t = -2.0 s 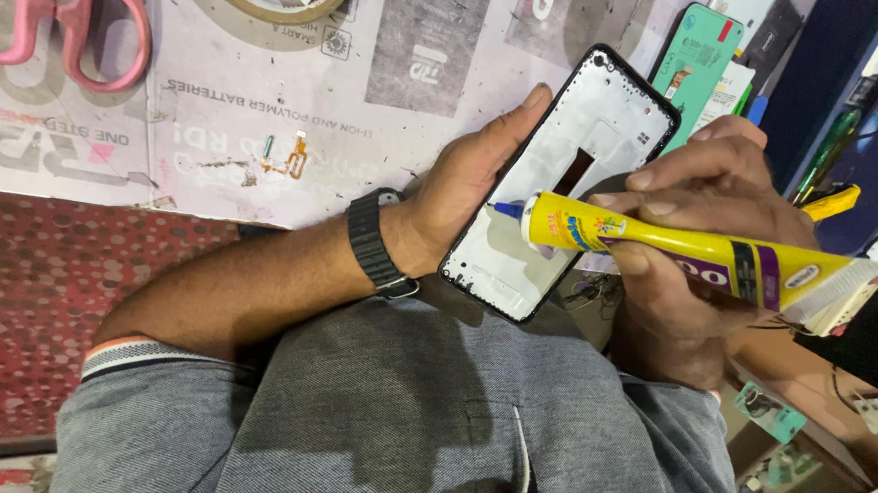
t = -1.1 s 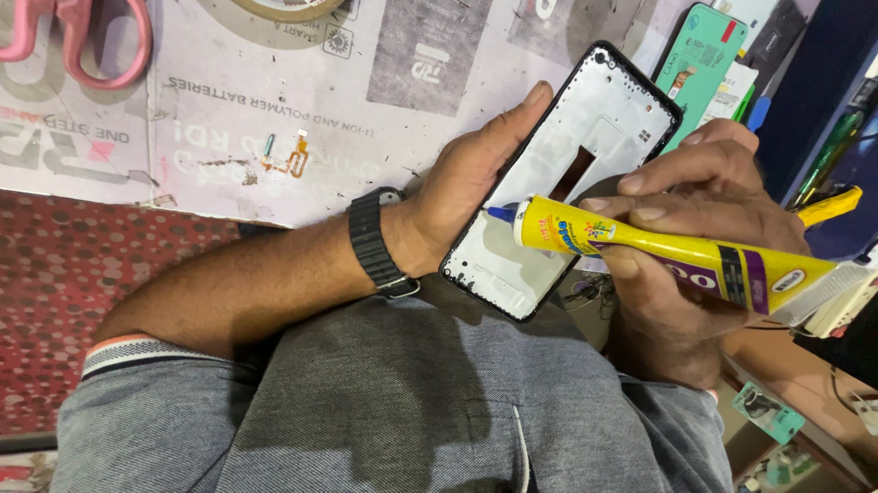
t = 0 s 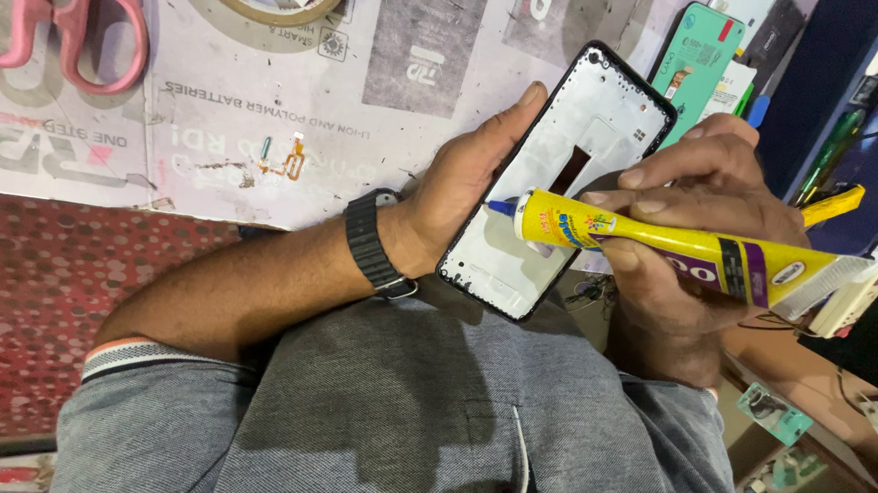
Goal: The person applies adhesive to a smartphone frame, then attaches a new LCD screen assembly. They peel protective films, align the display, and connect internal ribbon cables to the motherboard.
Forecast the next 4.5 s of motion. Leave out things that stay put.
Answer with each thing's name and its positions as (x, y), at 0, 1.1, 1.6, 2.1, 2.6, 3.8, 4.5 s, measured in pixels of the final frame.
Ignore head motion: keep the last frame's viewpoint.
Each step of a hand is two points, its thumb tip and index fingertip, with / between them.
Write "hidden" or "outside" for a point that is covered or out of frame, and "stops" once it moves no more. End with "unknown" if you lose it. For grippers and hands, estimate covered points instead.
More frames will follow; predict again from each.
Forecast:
black-edged white smartphone frame: (556, 181) (552, 180) (552, 177) (551, 179) (551, 181) (553, 190) (550, 198)
yellow glue tube: (665, 249) (673, 238) (676, 229) (682, 226) (693, 221) (761, 174) (821, 124)
left hand: (525, 95)/(600, 135) (526, 92)/(595, 128) (530, 90)/(616, 120) (532, 88)/(617, 122) (533, 87)/(621, 132) (543, 84)/(648, 140) (547, 91)/(641, 148)
right hand: (605, 236)/(640, 195) (617, 219)/(654, 188) (623, 212)/(661, 181) (628, 206)/(669, 176) (638, 205)/(685, 165) (696, 167)/(762, 127) (769, 97)/(826, 74)

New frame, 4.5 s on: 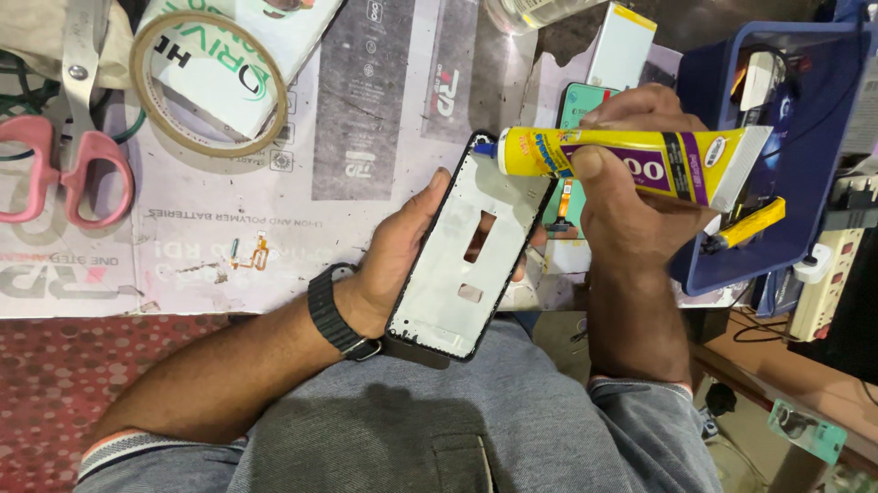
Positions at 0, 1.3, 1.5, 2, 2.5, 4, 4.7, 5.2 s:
black-edged white smartphone frame: (473, 246) (488, 267) (505, 297) (440, 271) (458, 266) stops
yellow glue tube: (620, 160) (771, 203) (721, 227) (685, 248) (669, 261) (661, 272) (580, 258) (577, 260)
small white glue cap: hidden (555, 279) (555, 279) (555, 279) (555, 279) hidden (560, 305) (564, 308)
left hand: (440, 168)/(529, 196) (425, 167)/(515, 187) (415, 174)/(496, 187) (362, 141)/(406, 167) (339, 148)/(340, 139) (516, 245)/(528, 234) (605, 343)/(576, 309) (609, 349)/(572, 313)
right hand: (580, 148)/(611, 128) (804, 214)/(789, 197) (763, 241)/(745, 226) (726, 261)/(703, 249) (707, 266)/(683, 257) (681, 286)/(663, 260) (612, 268)/(579, 231) (603, 271)/(570, 238)

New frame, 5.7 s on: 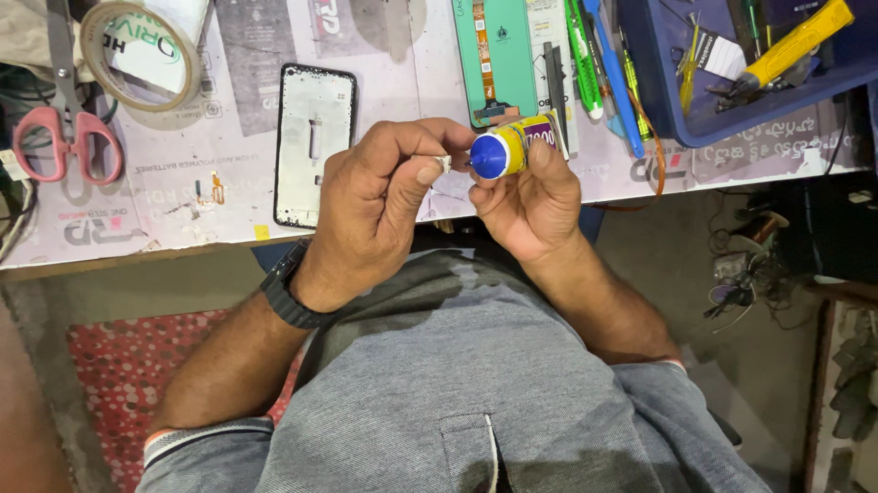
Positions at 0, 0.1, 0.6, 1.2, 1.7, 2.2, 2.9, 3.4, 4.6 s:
yellow glue tube: (517, 145) (517, 145) (518, 147) (515, 149) (516, 142) (518, 142) (553, 164) (529, 154) (685, 23)
small white glue cap: (439, 163) (439, 161) (442, 165) (442, 167) (443, 160) (442, 158) (452, 162) (443, 157) (743, 104)
left hand: (435, 165)/(439, 155) (436, 161)/(439, 161) (439, 164)/(444, 160) (440, 167)/(444, 160) (437, 163)/(441, 156) (435, 156)/(436, 151) (437, 159)/(429, 179) (439, 161)/(423, 169) (332, 187)/(305, 198)
right hand: (545, 145)/(505, 118) (545, 143)/(503, 125) (546, 144)/(502, 120) (542, 148)/(500, 135) (540, 141)/(502, 129) (542, 144)/(509, 121) (526, 182)/(551, 137) (515, 165)/(520, 138) (774, 15)/outside

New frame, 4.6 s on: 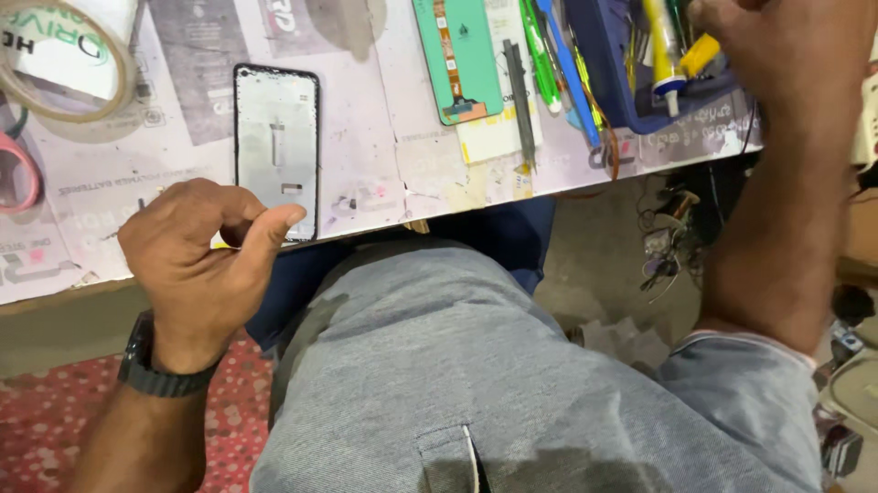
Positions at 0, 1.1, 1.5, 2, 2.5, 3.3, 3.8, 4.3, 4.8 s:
green-backed LCD screen: (457, 48) (462, 51) (416, 51) (308, 129) (236, 170) (290, 197) (294, 186) (291, 140) (310, 162)
small red pull tab: hidden hidden hidden (339, 47) (228, 87) (300, 95) (299, 86) (235, 60) (284, 85)
left hand: (295, 198)/(265, 211) (312, 245)/(233, 172) (321, 237)/(235, 175) (304, 232)/(211, 145) (194, 115)/(247, 65) (177, 128)/(278, 43) (209, 134)/(288, 72) (182, 117)/(293, 88) (218, 130)/(321, 82)
right hand: (694, 24)/(709, 8) (490, 59)/(519, 16) (474, 89)/outside (411, 160)/(423, 40) (349, 201)/(350, 71) (423, 149)/(345, 170) (423, 176)/(336, 165) (411, 211)/(384, 184) (548, 72)/(562, 45)

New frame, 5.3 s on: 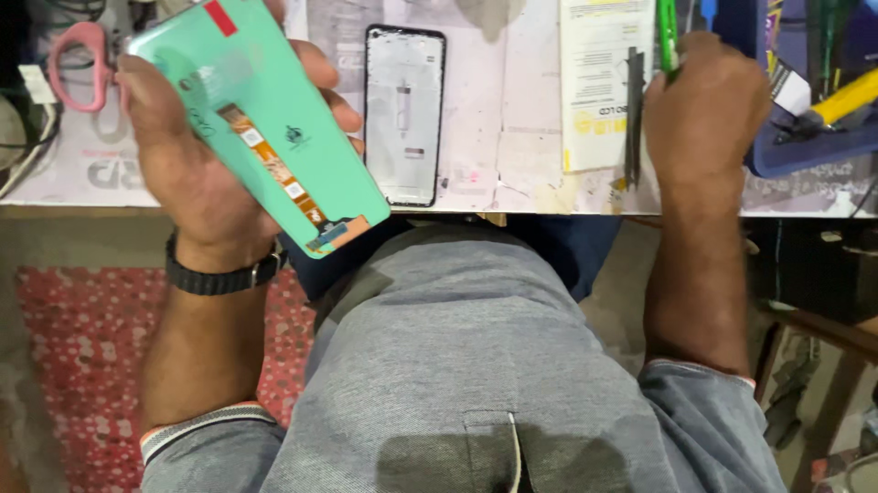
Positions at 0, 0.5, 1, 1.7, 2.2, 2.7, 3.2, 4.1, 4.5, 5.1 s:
green-backed LCD screen: (255, 123) (243, 142) (257, 127) (240, 106) (279, 124) (318, 167) (329, 171) (336, 166) (345, 168) (349, 166)
green utility knife: (667, 33) (736, 16) (641, 72) (565, 60) (527, 69) (388, 153) (392, 155) (390, 143) stops
small red pull tab: (219, 18) (200, 45) (223, 27) (238, 34) (263, 29) (304, 81) (316, 91) (323, 83) (335, 85) (332, 94)
left hand: (123, 89)/(278, 56) (111, 108)/(253, 57) (124, 90)/(275, 60) (128, 51)/(296, 67) (181, 65)/(327, 66) (224, 137)/(337, 76) (252, 156)/(343, 78) (269, 141)/(354, 80) (283, 132)/(361, 83) (317, 114)/(356, 89)
right hand: (669, 80)/(683, 60) (730, 77)/(724, 60) (616, 109)/(615, 98) (570, 106)/(569, 91) (546, 108)/(529, 88) (429, 184)/(417, 138) (429, 184)/(416, 140) (423, 173)/(414, 137) (423, 170)/(420, 132) (418, 175)/(417, 136)

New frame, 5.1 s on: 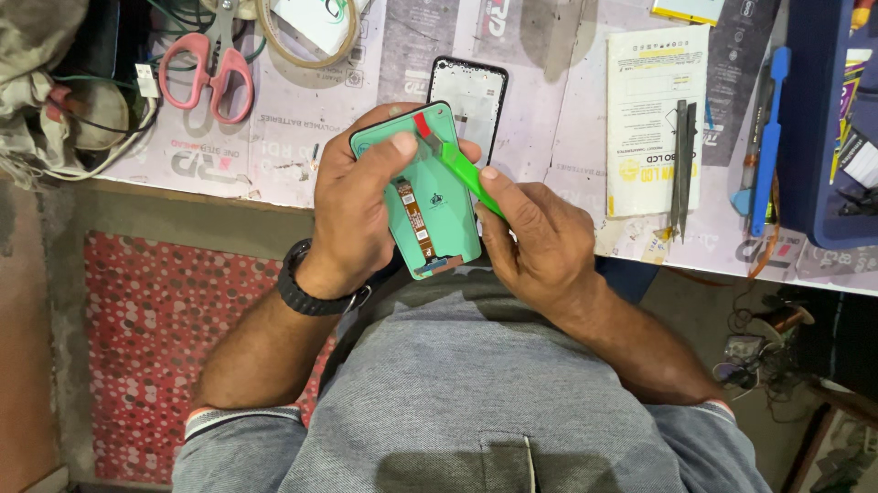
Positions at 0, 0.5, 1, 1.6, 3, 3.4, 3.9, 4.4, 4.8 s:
green-backed LCD screen: (421, 189) (421, 189) (416, 181) (429, 168) (435, 191) (459, 175) (467, 158) (493, 140) (590, 124)
green utility knife: (468, 174) (470, 176) (604, 141) (617, 144) (617, 144) (617, 144) (617, 144) (617, 144) hidden
small red pull tab: (421, 123) (423, 124) (440, 133) (465, 145) (547, 113) (653, 92) (653, 92) (653, 92) hidden
left hand: (402, 139)/(437, 118) (409, 129)/(439, 124) (413, 122)/(437, 116) (456, 150)/(449, 122) (381, 109)/(444, 109) (391, 79)/(466, 87) (366, 59)/(482, 68) (342, 42)/(450, 30) (414, 121)/(379, 72)
right hand: (481, 203)/(491, 168) (482, 203)/(492, 167) (600, 167)/(620, 141) (472, 153)/(484, 118) (561, 101)/(600, 69) (725, 47)/(727, 55) (558, 191)/(475, 174) (581, 190)/(481, 171) (616, 202)/(575, 136)

